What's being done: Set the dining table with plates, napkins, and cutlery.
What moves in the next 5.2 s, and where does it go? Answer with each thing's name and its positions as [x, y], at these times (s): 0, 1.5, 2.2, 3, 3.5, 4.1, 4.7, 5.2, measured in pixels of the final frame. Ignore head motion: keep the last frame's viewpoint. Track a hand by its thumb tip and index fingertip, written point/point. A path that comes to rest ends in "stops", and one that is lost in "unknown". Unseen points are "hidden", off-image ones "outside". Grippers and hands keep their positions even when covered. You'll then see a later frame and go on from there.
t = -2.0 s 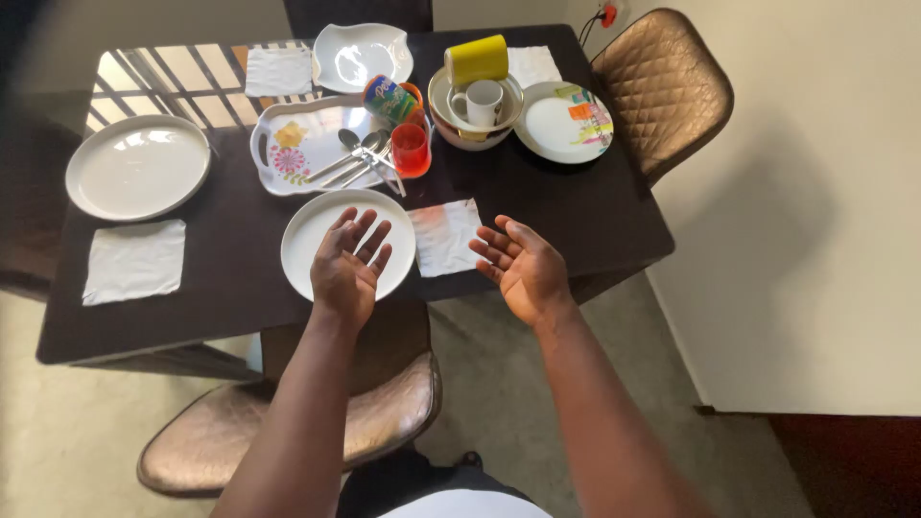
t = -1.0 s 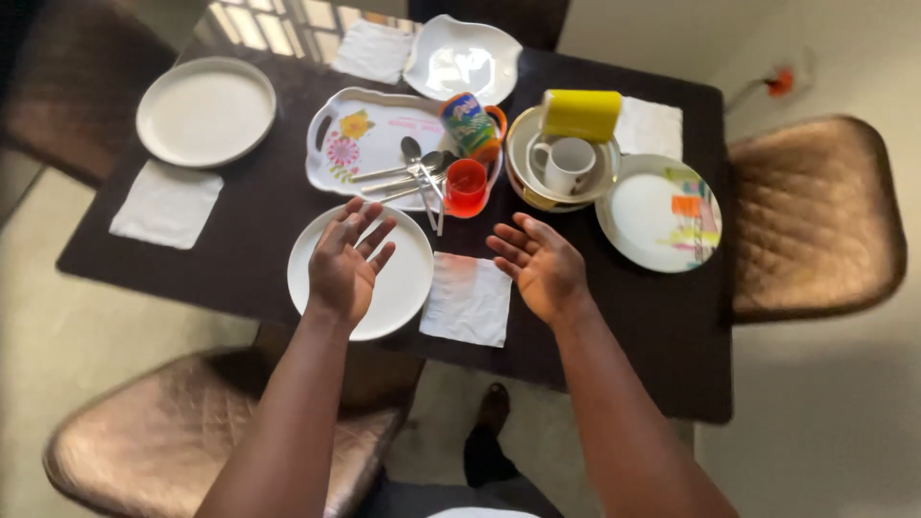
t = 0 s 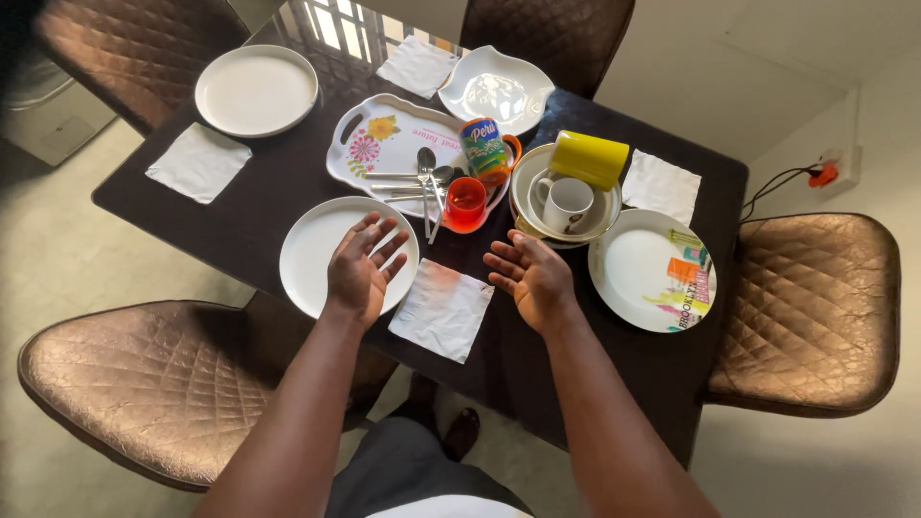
metal spoon: [439, 207] [439, 207] [422, 191] [406, 205] [471, 236] [483, 267] [440, 278] [421, 302]
left hand: [372, 229]/[377, 215] [389, 192]/[394, 193] [381, 193]/[385, 196] [405, 210]/[419, 206] [457, 257]/[469, 259] [441, 299]/[454, 302] [392, 313]/[409, 306] [376, 345]/[390, 335]
right hand: [521, 236]/[511, 233] [421, 243]/[424, 247] [411, 205]/[406, 216] [437, 231]/[426, 243] [493, 227]/[474, 228] [514, 251]/[500, 243] [484, 247]/[471, 244] [457, 268]/[451, 260]

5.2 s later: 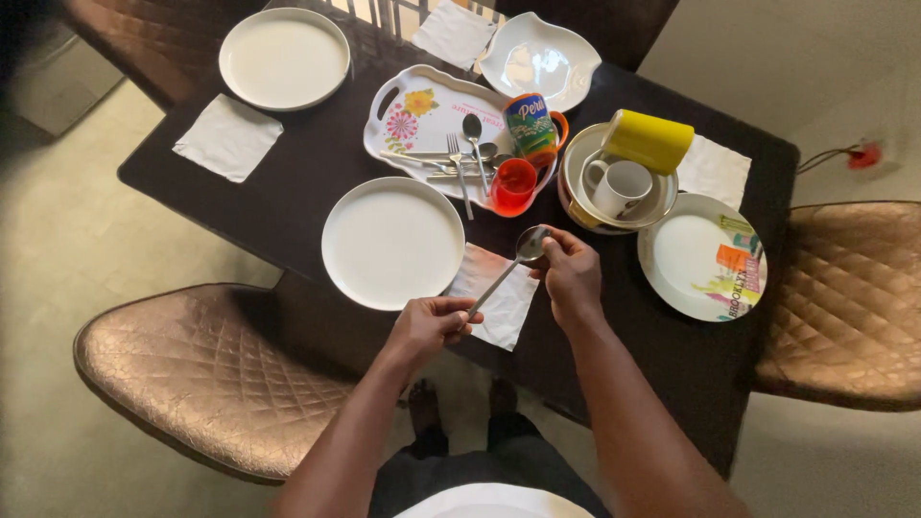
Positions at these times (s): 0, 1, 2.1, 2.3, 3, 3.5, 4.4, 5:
metal spoon: [505, 272] [524, 283] [501, 291] [498, 287] [500, 292] stops
left hand: [464, 315]/[474, 304] [487, 322]/[485, 314] [479, 337]/[462, 332] [483, 332]/[462, 329] [495, 332]/[462, 328] [491, 337]/[469, 327] [485, 337]/[459, 325] [483, 328]/[451, 310]
right hand: [547, 236]/[537, 229] [560, 249]/[551, 247] [528, 251]/[522, 248] [525, 257]/[515, 249] [525, 258]/[518, 252] [525, 258]/[519, 256] [529, 264]/[521, 254] [560, 276]/[553, 260]

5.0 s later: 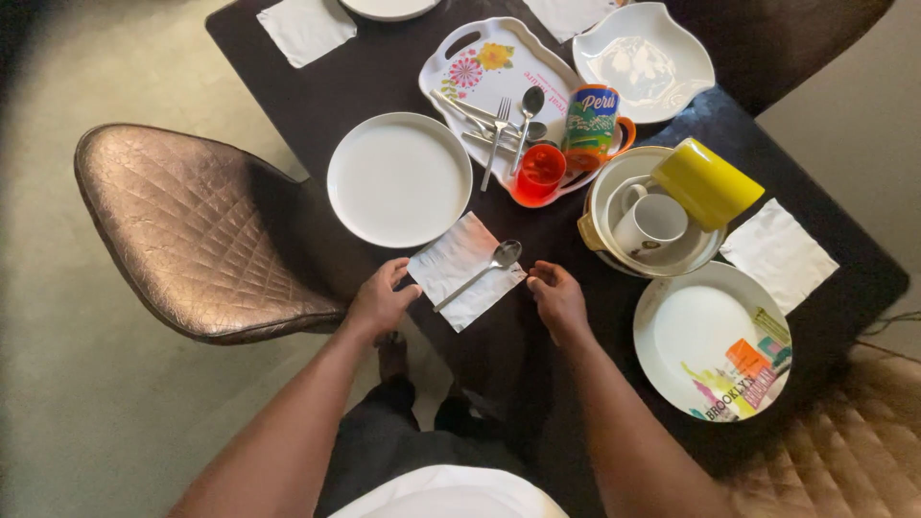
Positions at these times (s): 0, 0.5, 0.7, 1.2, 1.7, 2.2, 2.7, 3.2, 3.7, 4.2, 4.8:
metal spoon: [525, 128] [525, 128] [525, 128] [525, 128] [525, 128] [525, 128] [518, 128] [516, 125] [508, 108] [558, 130] [516, 170]
left hand: [419, 289]/[402, 261] [424, 256]/[415, 228] [423, 230]/[417, 202] [437, 147]/[441, 126] [452, 126]/[461, 99] [444, 118]/[460, 103] [442, 117]/[460, 111] [444, 115]/[461, 109] [441, 118]/[454, 113] [464, 112]/[467, 86] [510, 154]/[524, 156]
right hand: [530, 280]/[535, 263] [536, 271]/[541, 260] [526, 231]/[530, 223] [492, 119]/[493, 118] [507, 103]/[511, 105] [501, 115]/[501, 115] [500, 142]/[501, 145] [506, 132]/[502, 132] [522, 99]/[515, 100] [553, 134]/[551, 127] [512, 181]/[505, 167]

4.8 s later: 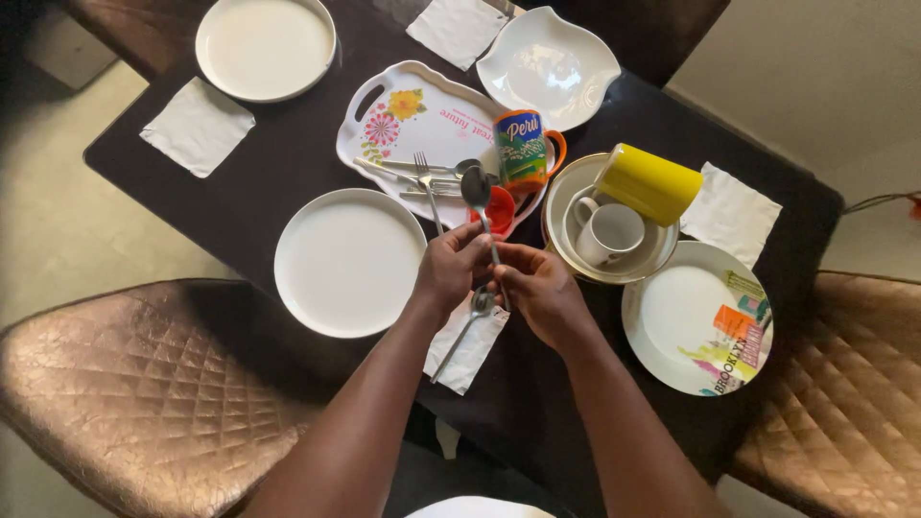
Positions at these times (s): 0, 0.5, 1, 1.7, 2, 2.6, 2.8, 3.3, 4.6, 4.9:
metal spoon: [488, 233] [453, 301] [420, 309] [286, 407] [178, 472] outside outside outside outside outside
left hand: [485, 236]/[497, 228] [451, 301]/[457, 286] [404, 350]/[412, 334] [178, 473]/[233, 444] outside outside outside outside outside outside
right hand: [498, 265]/[484, 248] [495, 300]/[484, 298] [440, 287]/[433, 290] [328, 384]/[325, 355] [214, 451]/[212, 416] outside outside outside outside outside

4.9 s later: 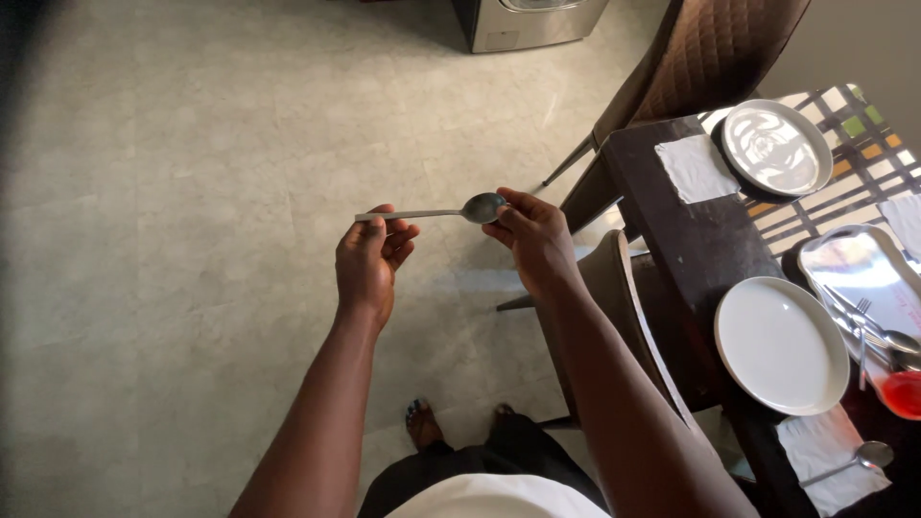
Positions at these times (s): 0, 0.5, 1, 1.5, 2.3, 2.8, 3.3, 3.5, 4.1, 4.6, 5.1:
metal spoon: [435, 213] [443, 171] [479, 101] [509, 70] [522, 17] [547, 31] [592, 45] [614, 56] [671, 89] [700, 113] [704, 146]
left hand: [375, 216]/[391, 209] [386, 172]/[405, 172] [427, 90]/[444, 95] [459, 55]/[476, 65] outside/[498, 6] [514, 2]/[527, 15] [563, 13]/[570, 22] [587, 24]/[593, 33] [650, 51]/[652, 58] [684, 69]/[687, 81] [687, 110]/[691, 118]
right hand: [503, 204]/[496, 192] [503, 160]/[496, 154] [537, 95]/[527, 93] [567, 73]/[561, 69] [571, 30]/[575, 33] [592, 48]/[597, 53] [635, 70]/[636, 74] [656, 84]/[656, 88] [707, 125]/[708, 128] [729, 150]/[732, 159] [730, 183]/[731, 191]

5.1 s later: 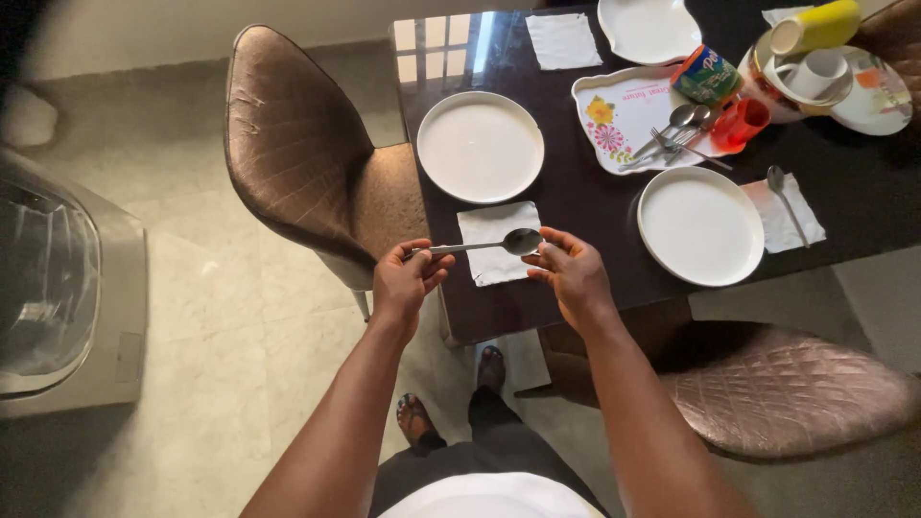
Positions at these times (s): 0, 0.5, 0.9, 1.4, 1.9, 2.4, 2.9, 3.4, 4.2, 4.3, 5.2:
metal spoon: [478, 246] [508, 233] [519, 237] stops
left hand: [423, 251]/[428, 243] [459, 247]/[462, 238] [471, 251]/[461, 244] [481, 242]/[454, 240] [476, 249]/[465, 250] [473, 247]/[456, 242] [467, 254]/[449, 243] [474, 253]/[458, 241] [469, 259]/[454, 243] [469, 261]/[454, 243] [474, 261]/[462, 243]
right hand: [543, 243]/[537, 231] [562, 223]/[558, 211] [569, 227]/[564, 218] [560, 229]/[553, 221] [555, 231]/[552, 224] [555, 233]/[550, 228] [553, 234]/[549, 229] [553, 231]/[549, 229] [553, 229]/[549, 234] stops

